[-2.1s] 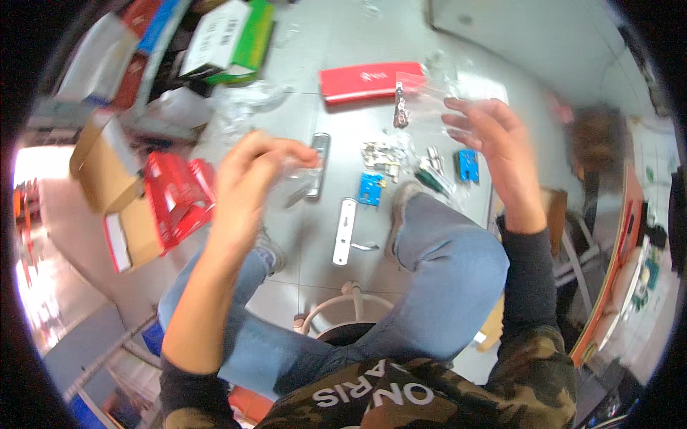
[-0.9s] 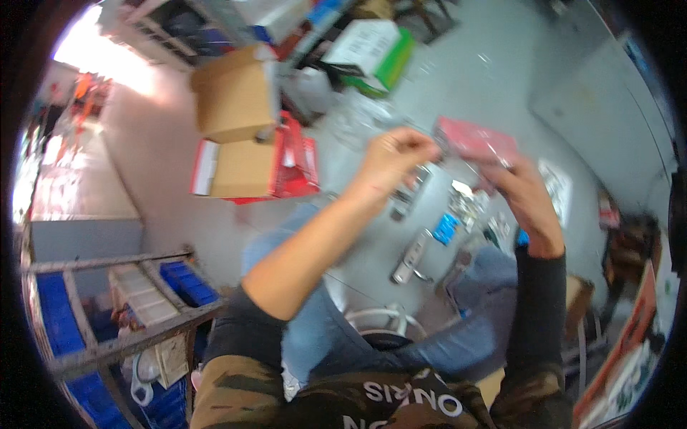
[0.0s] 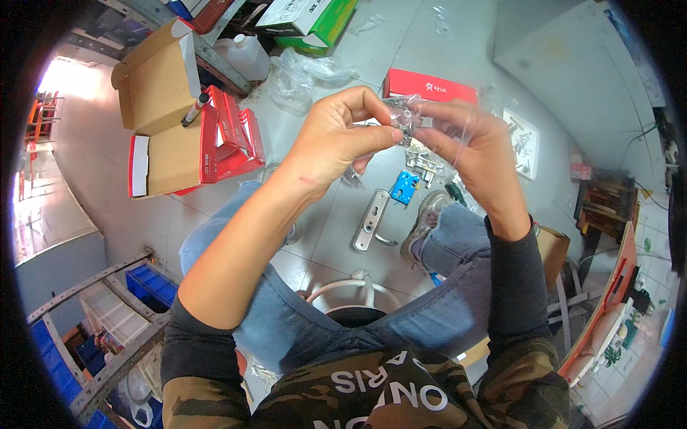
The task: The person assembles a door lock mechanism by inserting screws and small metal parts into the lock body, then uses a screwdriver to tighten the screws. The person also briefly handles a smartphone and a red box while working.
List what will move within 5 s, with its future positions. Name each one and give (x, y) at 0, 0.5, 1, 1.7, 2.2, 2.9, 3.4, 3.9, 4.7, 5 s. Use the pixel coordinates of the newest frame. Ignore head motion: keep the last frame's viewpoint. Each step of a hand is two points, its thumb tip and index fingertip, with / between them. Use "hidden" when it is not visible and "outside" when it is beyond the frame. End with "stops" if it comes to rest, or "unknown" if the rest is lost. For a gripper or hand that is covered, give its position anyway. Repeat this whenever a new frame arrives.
small zip bag with red strip and bolts: (353, 174) (353, 180) (359, 179) (361, 179) (358, 173) (334, 150) (354, 173) (364, 169) (389, 138) (381, 146)
clear plastic bag of small dark screws: (424, 120) (425, 131) (432, 134) (443, 131) (429, 126) (402, 87) (506, 125) (480, 199) hidden hidden
left hand: (399, 135)/(386, 126) (399, 141)/(388, 133) (404, 148)/(394, 139) (405, 133)/(390, 128) (395, 118)/(384, 113) (352, 90)/(349, 88) (390, 130)/(387, 128) (363, 130)/(375, 135) (369, 113)/(383, 92) (357, 130)/(369, 113)
right hand: (421, 133)/(417, 112) (417, 141)/(414, 122) (420, 148)/(421, 126) (450, 136)/(446, 127) (465, 124)/(459, 112) (512, 105)/(483, 90) (528, 134)/(523, 136) (485, 190)/(489, 192) (415, 148)/(404, 162) (410, 137)/(399, 154)

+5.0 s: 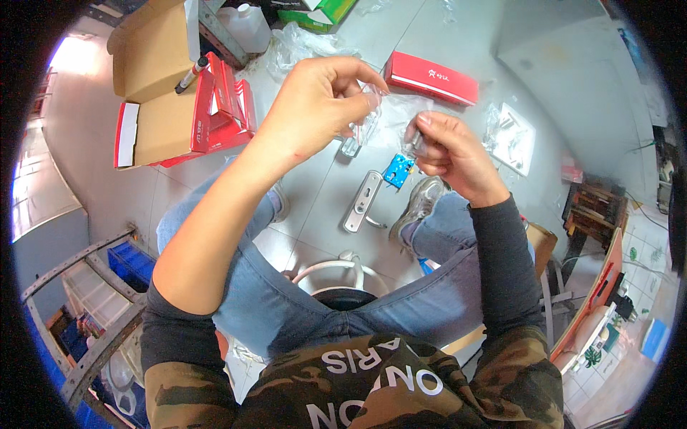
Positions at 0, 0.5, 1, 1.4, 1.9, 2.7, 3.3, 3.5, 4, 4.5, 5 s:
small zip bag with red strip and bolts: (393, 120) (386, 126) (417, 131) (414, 120) (436, 138) (447, 136) (444, 118) (432, 99) (434, 100) stops
left hand: (372, 100)/(384, 85) (381, 114)/(384, 106) (424, 159)/(433, 101) (426, 142)/(420, 108) (446, 159)/(437, 129) (462, 157)/(472, 119) (459, 144)/(452, 111) (445, 124)/(434, 89) (434, 98)/(426, 93) (427, 91)/(422, 93) (433, 108)/(425, 98)
right hand: (422, 115)/(409, 131) (393, 143)/(399, 150) (426, 130)/(423, 136) (467, 105)/(447, 112) (517, 104)/(469, 90) (523, 121)/(465, 83) (539, 107)/(494, 68) (452, 114)/(453, 91) (463, 105)/(450, 96) (480, 100)/(464, 95) (456, 117)/(453, 115)

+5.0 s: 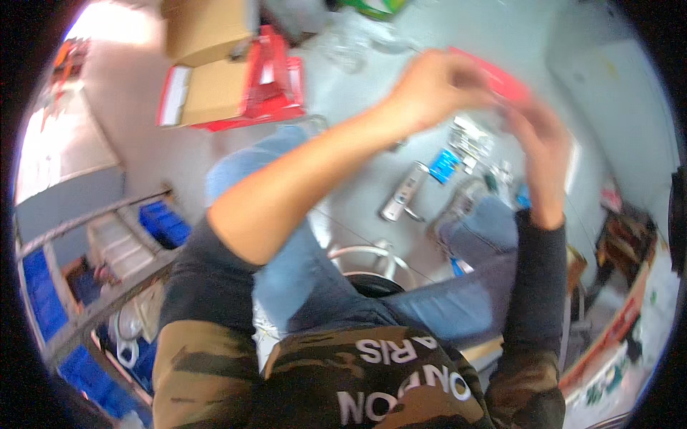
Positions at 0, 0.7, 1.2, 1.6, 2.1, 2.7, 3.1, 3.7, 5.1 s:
small zip bag with red strip and bolts: (488, 99) (484, 112) (481, 117) (477, 117) (479, 118) (470, 113) (464, 121) (450, 114) (416, 122)
white tray of screws and pins: (568, 161) (568, 161) (568, 161) (568, 161) (568, 161) (568, 161) (568, 161) (568, 161) (540, 157)
left hand: (489, 102)/(481, 91) (493, 104)/(481, 97) (490, 109)/(483, 101) (487, 108)/(479, 101) (488, 108)/(480, 103) (465, 114)/(455, 105) (462, 120)/(454, 117) (455, 104)/(459, 99) (413, 113)/(416, 111)
right hand: (510, 114)/(507, 112) (501, 114)/(498, 109) (500, 115)/(497, 106) (500, 114)/(495, 106) (499, 115)/(496, 107) (484, 116)/(484, 110) (481, 121)/(483, 130) (577, 137)/(576, 130) (495, 160)/(498, 158)

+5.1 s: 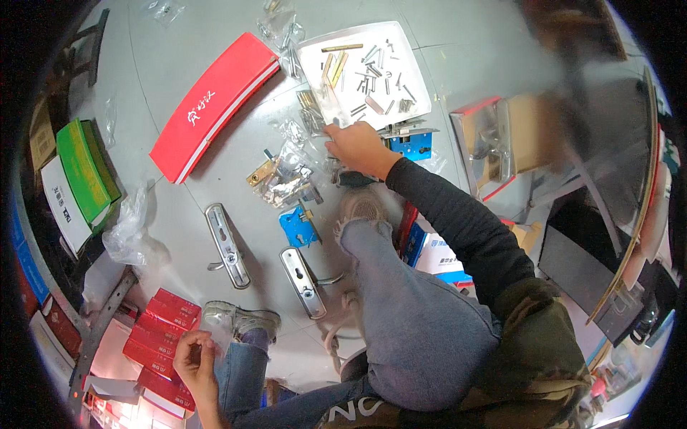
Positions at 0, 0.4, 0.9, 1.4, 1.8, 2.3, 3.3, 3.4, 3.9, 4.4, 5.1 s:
small zip bag with red strip and bolts: (218, 341) (219, 348) (223, 346) (225, 345) (225, 344) (208, 345) (245, 275) (250, 266) (284, 258) (332, 245) (329, 244)
small clear packet of silver screws: (406, 104) (406, 104) (406, 104) (406, 104) (406, 104) (390, 114) (352, 178) (351, 180) (361, 181) (360, 179) (368, 165)
white tray of screws and pins: (365, 75) (351, 83) (346, 97) stops
left hand: (209, 341)/(206, 338) (215, 346)/(213, 342) (218, 343)/(216, 339) (218, 344)/(215, 340) (216, 345)/(214, 343) (206, 348)/(202, 348) (238, 247)/(249, 239) (255, 230)/(263, 220) (367, 171)/(362, 171) (343, 169)/(346, 191) (341, 163)/(347, 191)
right hand: (330, 146)/(331, 134) (323, 142)/(324, 138) (302, 150)/(296, 125) (295, 174)/(281, 156) (398, 105)/(410, 105) (392, 115)/(407, 106) (384, 140)/(371, 116) (383, 142)/(371, 117) (395, 153)/(382, 126) (404, 141)/(392, 121) (403, 136)/(394, 125)

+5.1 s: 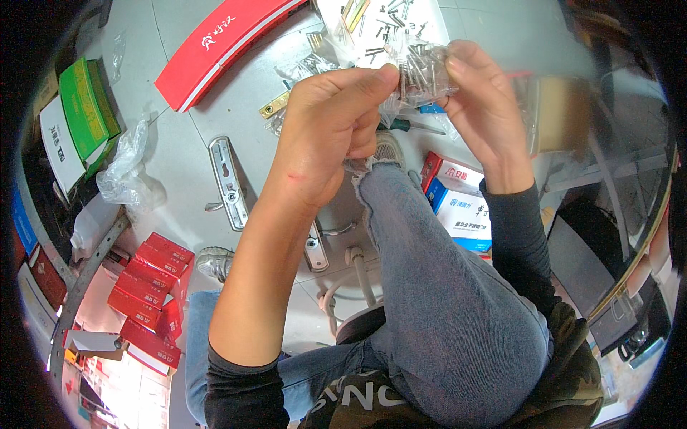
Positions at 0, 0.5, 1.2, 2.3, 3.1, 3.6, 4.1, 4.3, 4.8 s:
small zip bag with red strip and bolts: (360, 164) (269, 219) hidden (196, 412) (166, 392) (171, 391) (161, 370) (182, 387) (157, 380)
small clear packet of silver screws: (422, 73) (439, 53) (428, 45) hidden hidden hidden hidden hidden hidden
left hand: (387, 70)/(389, 104) (250, 163)/(272, 154) (288, 181)/(310, 174) outside/(129, 386) (191, 410)/(118, 367) (183, 382)/(152, 389) (189, 384)/(157, 367) (213, 407)/(177, 379) (185, 397)/(146, 376)
right hand: (455, 62)/(444, 51) (460, 52)/(456, 47) (375, 49)/(373, 46) unknown

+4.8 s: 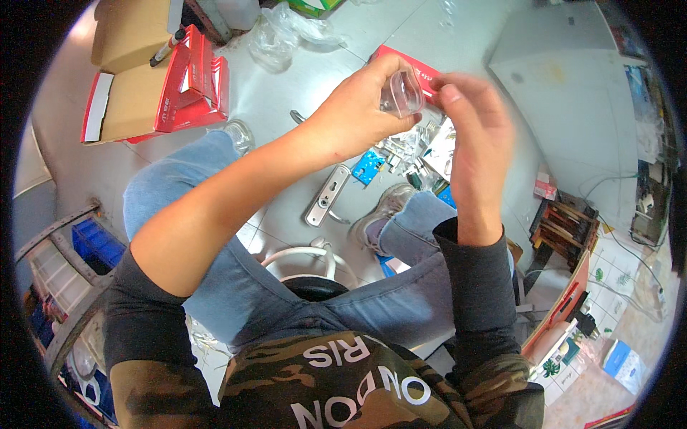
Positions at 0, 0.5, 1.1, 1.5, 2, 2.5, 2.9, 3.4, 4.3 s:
small zip bag with red strip and bolts: (403, 94) (425, 102) (404, 97) (398, 111) (435, 115) (418, 122) (132, 77) (133, 90) (136, 113)
black and white marker pen: (167, 47) (167, 47) (167, 47) (167, 47) (167, 47) (167, 47) (167, 47) (170, 40) (386, 179)
left hand: (417, 121)/(410, 88) (428, 105)/(422, 87) (405, 92)/(403, 82) (410, 100)/(403, 89) (397, 78)/(394, 74) (403, 97)/(405, 91) (112, 61)/(107, 52) (173, 44)/(172, 33) (385, 150)/(381, 154)
right hand: (443, 93)/(436, 76) (444, 103)/(443, 92) (429, 102)/(426, 96) (421, 104)/(421, 101) (484, 114)/(480, 111) (473, 123)/(467, 105) (457, 136)/(457, 106) (436, 149)/(440, 116) (375, 190)/(379, 176)

